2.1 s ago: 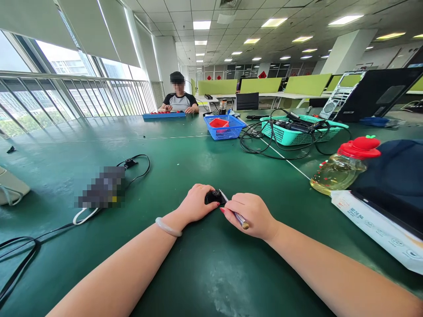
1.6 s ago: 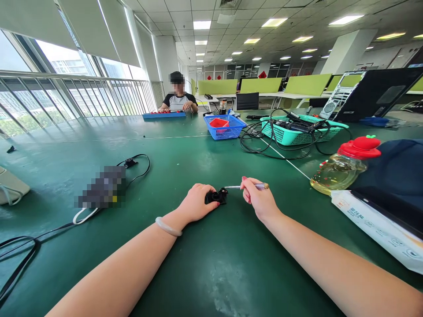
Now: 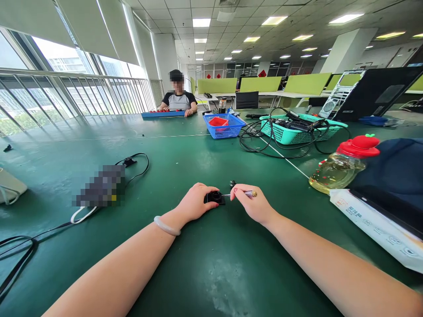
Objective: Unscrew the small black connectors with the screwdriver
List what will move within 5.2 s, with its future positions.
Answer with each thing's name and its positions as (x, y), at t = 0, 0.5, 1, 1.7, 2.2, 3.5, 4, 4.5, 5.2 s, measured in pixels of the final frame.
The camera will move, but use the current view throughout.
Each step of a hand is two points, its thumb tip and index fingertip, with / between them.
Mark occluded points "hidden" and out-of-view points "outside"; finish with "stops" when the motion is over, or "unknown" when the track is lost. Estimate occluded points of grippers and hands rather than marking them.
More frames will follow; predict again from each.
clear-handled screwdriver: (239, 195) (240, 195) (228, 214) (236, 201) (235, 194) (255, 177) (243, 189) (245, 185) (248, 187)
black connector body: (215, 197) (214, 196) (213, 196) (214, 197) (214, 197) (216, 197) (219, 199) (219, 200) (226, 210)
left hand: (217, 204)/(220, 191) (217, 204)/(219, 191) (217, 203)/(217, 189) (217, 204)/(218, 189) (217, 205)/(218, 189) (206, 191)/(211, 188) (223, 208)/(226, 190) (223, 210)/(226, 194) (233, 218)/(236, 208)
right hand: (234, 190)/(233, 201) (234, 187)/(237, 201) (221, 209)/(225, 215) (230, 197)/(230, 208) (227, 187)/(228, 199) (254, 167)/(252, 180) (235, 180)/(236, 194) (242, 173)/(244, 187) (249, 171)/(248, 185)

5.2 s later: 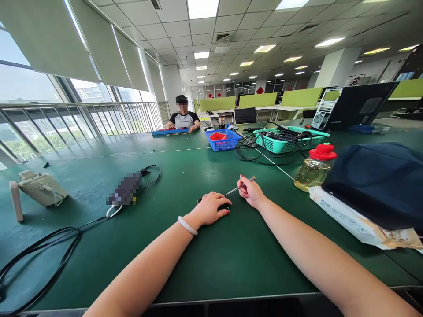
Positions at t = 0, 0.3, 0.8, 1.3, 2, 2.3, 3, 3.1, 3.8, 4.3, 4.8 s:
clear-handled screwdriver: (240, 187) (241, 186) (240, 185) (239, 184) (239, 184) (239, 184) (239, 184) (238, 184) (237, 185) (234, 182) (233, 202)
black connector body: (224, 207) (209, 224) (115, 234) (107, 237) (107, 237) (107, 237) (107, 237) (107, 237) (113, 237) (212, 195) (215, 196)
flat black connector frame: hidden hidden hidden (86, 242) hidden hidden (82, 236) (94, 232) (107, 238) (211, 195) hidden
left hand: (229, 212)/(232, 205) (214, 228)/(218, 222) (124, 234)/(127, 227) (89, 232)/(89, 226) (91, 242)/(110, 226) (100, 237)/(112, 226) (84, 238)/(83, 223) (88, 238)/(92, 222) (110, 239)/(113, 228) (211, 198)/(213, 192) (217, 200)/(218, 190)
right hand: (239, 174)/(241, 185) (240, 174)/(241, 185) (242, 173)/(241, 184) (241, 173)/(241, 183) (241, 173)/(241, 183) (241, 174)/(241, 183) (240, 174)/(240, 184) (240, 175)/(240, 184) (238, 175)/(238, 185) (234, 180)/(230, 183) (225, 199)/(229, 207)

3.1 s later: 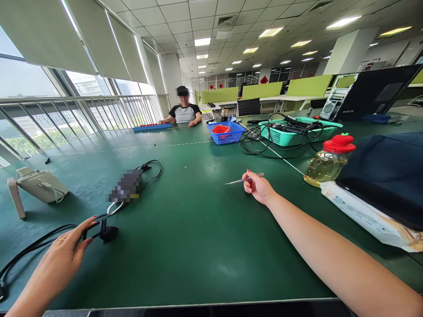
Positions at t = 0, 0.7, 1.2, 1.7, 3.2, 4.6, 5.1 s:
clear-handled screwdriver: (245, 180) (243, 180) (240, 177) (239, 199) (238, 201) (243, 182) (244, 178)
black connector body: (110, 233) (114, 234) (216, 191) (219, 192) stops
flat black connector frame: (94, 230) (108, 235) (215, 191) hidden hidden hidden hidden
left hand: (89, 236)/(93, 219) (111, 237)/(115, 226) (215, 194)/(217, 188) (222, 196)/(223, 185) stops
right hand: (246, 170)/(246, 179) (245, 170)/(244, 181) (240, 176)/(236, 178) (231, 197)/(235, 205) (228, 198)/(234, 206) (241, 172)/(239, 184) (243, 173)/(243, 178)

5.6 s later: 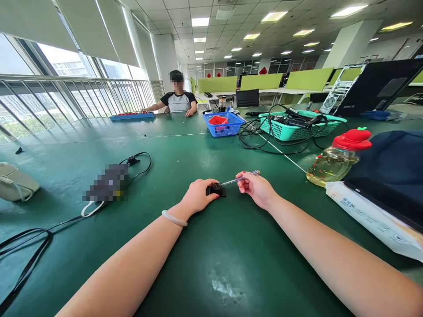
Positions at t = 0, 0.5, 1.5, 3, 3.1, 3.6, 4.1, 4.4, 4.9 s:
clear-handled screwdriver: (241, 179) (239, 177) (235, 180) (231, 184) (232, 183) (227, 192) (238, 179) stops
small black connector with metal pins: hidden hidden (219, 195) (233, 226) stops
right hand: (241, 170)/(238, 177) (238, 172)/(245, 165) (241, 169)/(243, 167) (234, 185)/(221, 179) (235, 184)/(223, 177) (226, 192)/(214, 189) (242, 178)/(237, 167) (239, 178)/(233, 169) (238, 177)/(233, 169)

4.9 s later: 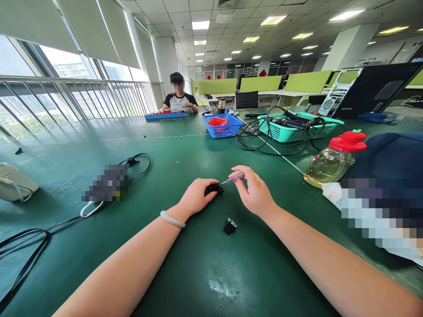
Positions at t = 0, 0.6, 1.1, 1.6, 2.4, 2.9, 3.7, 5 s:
clear-handled screwdriver: (233, 179) (245, 196) (238, 186) (246, 183) (242, 186) stops
black connector body: (214, 189) (214, 191) (217, 195) (177, 208) (80, 242) (88, 240) stops
small black connector with metal pins: (230, 226) (230, 226) (225, 207) (171, 215) (62, 231) (73, 229) (80, 229) hidden
left hand: (215, 192)/(218, 183) (202, 186)/(208, 183) (221, 196)/(224, 193) (237, 223)/(235, 215) (67, 230)/(77, 221) (75, 233)/(80, 218) (73, 232)/(81, 220) (75, 240)/(93, 223)
right hand: (236, 179)/(231, 171) (240, 177)/(237, 170) (239, 172)/(242, 167) (248, 169)/(251, 165) (244, 171)/(247, 166) (243, 173)/(245, 167) stops

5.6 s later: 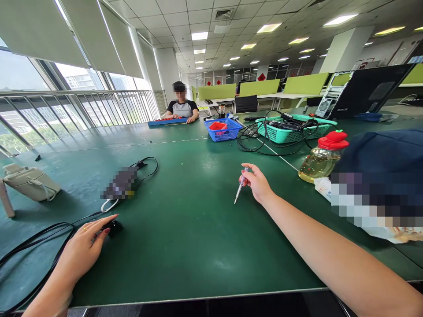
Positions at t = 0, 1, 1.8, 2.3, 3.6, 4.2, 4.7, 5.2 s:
clear-handled screwdriver: (241, 184) (241, 185) (240, 186) (240, 186) (240, 186) (236, 180) stops
black connector body: (114, 228) (114, 228) (114, 228) hidden (111, 229) (212, 191) (217, 191) (217, 192)
flat black connector frame: hidden hidden (87, 225) (118, 220) (109, 228) (212, 191) hidden hidden
left hand: (107, 228)/(115, 216) (99, 220)/(104, 211) (100, 217)/(97, 210) (123, 218)/(121, 211) (116, 223)/(112, 215) (216, 196)/(217, 182) (219, 196)/(218, 189) (219, 196)/(219, 189)
right hand: (241, 171)/(242, 166) (240, 172)/(241, 166) (240, 173)/(241, 167) (240, 173)/(241, 167) (240, 172)/(240, 167) (233, 181)/(230, 168) (230, 182)/(235, 170) (231, 179)/(238, 170)

